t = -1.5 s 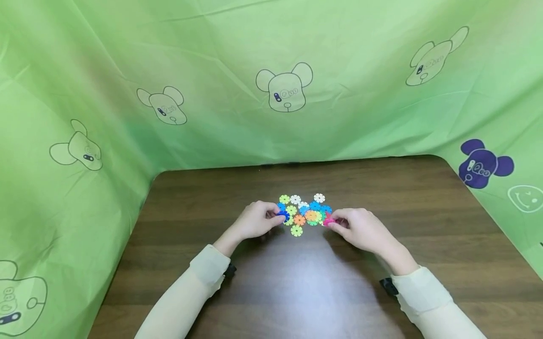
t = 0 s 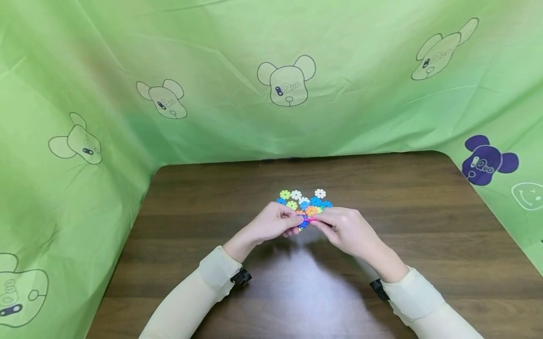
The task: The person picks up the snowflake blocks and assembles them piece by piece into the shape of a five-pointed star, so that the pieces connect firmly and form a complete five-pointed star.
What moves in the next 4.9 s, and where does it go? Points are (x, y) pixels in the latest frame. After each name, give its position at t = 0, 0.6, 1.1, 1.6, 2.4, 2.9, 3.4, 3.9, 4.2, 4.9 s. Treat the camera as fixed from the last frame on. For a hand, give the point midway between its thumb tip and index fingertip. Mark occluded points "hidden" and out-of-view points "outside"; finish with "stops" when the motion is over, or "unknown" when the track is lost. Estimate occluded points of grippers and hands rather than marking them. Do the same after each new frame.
dark blue snowflake block: (304, 222) (286, 210) (285, 210) (286, 210) (294, 212) (299, 215) (297, 216) (293, 256) (287, 271) (285, 266)
pink snowflake block: (310, 219) (294, 207) (294, 207) (294, 208) (302, 209) (305, 211) (304, 212) (302, 261) (296, 278) (292, 275)
orange snowflake block: (311, 211) (311, 211) (311, 210) (316, 213) (305, 217) (307, 217) (306, 220) (297, 268) (289, 282) (284, 277)
left hand: (315, 226) (299, 214) (297, 212) (298, 213) (308, 215) (310, 218) (309, 220) (303, 260) (297, 272) (298, 235)
right hand: (325, 224) (344, 211) (325, 212) (330, 216) (320, 222) (319, 221) (320, 224) (343, 216) (340, 221) (339, 221)

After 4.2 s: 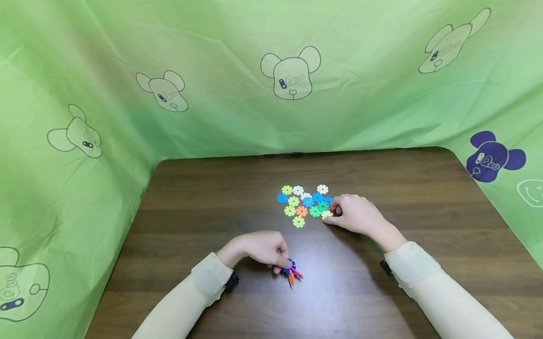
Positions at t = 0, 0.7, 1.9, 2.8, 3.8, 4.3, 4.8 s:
lime snowflake block: (327, 216) (328, 214) (330, 212) (316, 212) (315, 210) (298, 200) (298, 200)
lime snowflake block: (289, 211) (289, 211) (291, 209) (304, 213) (306, 211) (291, 202) (291, 202)
left hand: (299, 268) (300, 231) (306, 211) (318, 215) (320, 212) (305, 202) (305, 201)
right hand: (342, 217) (342, 218) (343, 216) (332, 219) (327, 214) (342, 206) (337, 206)

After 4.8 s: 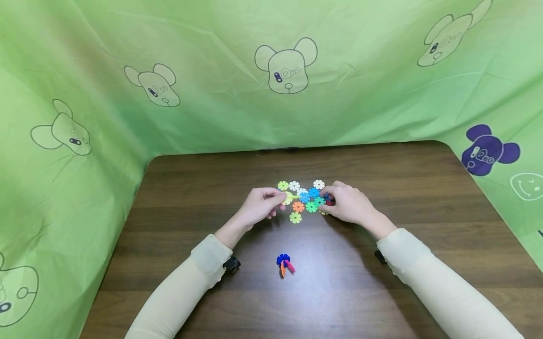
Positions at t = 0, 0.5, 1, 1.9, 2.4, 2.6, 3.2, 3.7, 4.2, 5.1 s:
lime snowflake block: (294, 197) (297, 194) (302, 193) (305, 199) (304, 217) (308, 239) (307, 263) stops
lime snowflake block: (288, 199) (291, 198) (296, 199) (299, 203) (296, 218) (299, 236) (300, 256) (298, 252) stops
green snowflake block: (320, 202) (315, 203) (306, 202) (304, 205) (301, 224) (303, 243) (301, 267) (296, 262) stops
lime snowflake block: (295, 218) (295, 218) (295, 218) (295, 218) (295, 218) (295, 218) (295, 218) (295, 218) (294, 217) (303, 207)
left hand: (301, 198) (304, 201) (309, 201) (310, 206) (305, 220) (310, 236) (310, 254) (309, 227) (309, 219) (316, 210)
right hand: (334, 203) (334, 206) (324, 209) (319, 209) (339, 194) (342, 199) (343, 206) (342, 205) (341, 206) (331, 207)

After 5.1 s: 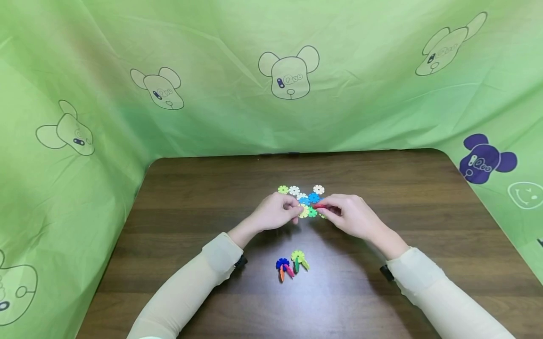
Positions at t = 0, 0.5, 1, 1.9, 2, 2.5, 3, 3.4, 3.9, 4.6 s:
red snowflake block: (319, 206) (316, 209) (313, 213) (301, 207) (301, 207) (301, 206) (301, 207) (303, 206) (308, 204) (311, 205)
lime snowflake block: hidden hidden hidden (324, 211) (324, 212) (330, 210) (329, 211) (322, 213) (313, 213) (310, 214)
right hand: (331, 211) (328, 214) (326, 216) (342, 212) (342, 214) (342, 211) (341, 212) (337, 218) (328, 218) (327, 217)

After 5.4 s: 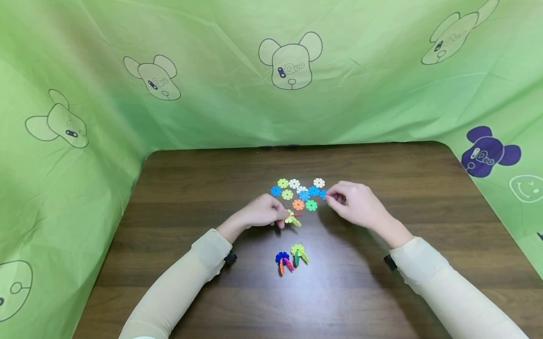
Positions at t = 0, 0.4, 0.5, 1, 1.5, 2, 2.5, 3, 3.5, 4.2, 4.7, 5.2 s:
red snowflake block: (300, 227) (294, 240) (294, 240) (293, 234) stops
lime snowflake block: (289, 217) (285, 237) (285, 237) (285, 231) stops
lime snowflake block: (295, 222) (290, 247) (290, 248) (285, 241) stops
sky blue snowflake block: (323, 194) (325, 194) (326, 194) (327, 194) (327, 194) (325, 194) (323, 193) (312, 197) (311, 199) (307, 199) (306, 201) (301, 195)
sky blue snowflake block: (276, 191) (276, 191) (276, 191) (276, 191) (276, 191) (277, 191) (293, 196) (303, 197) (305, 198) (302, 200) (301, 200) (294, 197)
left hand: (302, 219) (296, 237) (296, 237) (296, 222) (291, 188) (291, 191) (305, 199) (312, 203) (314, 204) (312, 206) (312, 206) (305, 200)
right hand: (340, 199) (340, 195) (339, 194) (340, 195) (340, 195) (340, 196) (337, 199) (327, 203) stops

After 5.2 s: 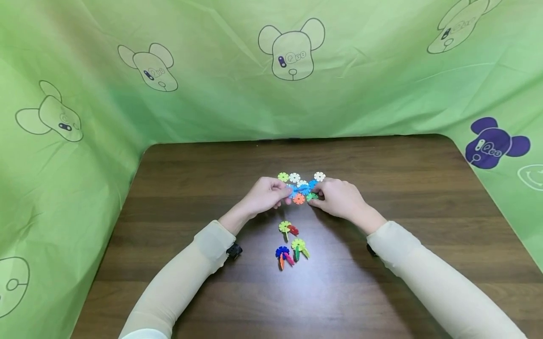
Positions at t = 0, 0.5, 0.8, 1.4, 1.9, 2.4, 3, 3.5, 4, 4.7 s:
sky blue snowflake block: (302, 189) (303, 189) (303, 187) (307, 186) (306, 186) (306, 187) (287, 196) (273, 227) stops
sky blue snowflake block: (294, 191) (295, 191) (296, 190) (301, 189) (301, 188) (300, 190) (280, 197) (266, 222) stops
green snowflake block: (311, 198) (313, 199) (313, 194) (307, 192) (307, 192) (305, 194) (286, 204) (267, 232) stops
left hand: (306, 194) (308, 194) (310, 192) (313, 192) (315, 192) (313, 196) (293, 201) (276, 223) (275, 214) (286, 196)
right hand: (325, 198) (327, 200) (326, 198) (325, 198) (325, 198) (321, 199) (329, 194) (336, 190) (335, 182) (318, 186)

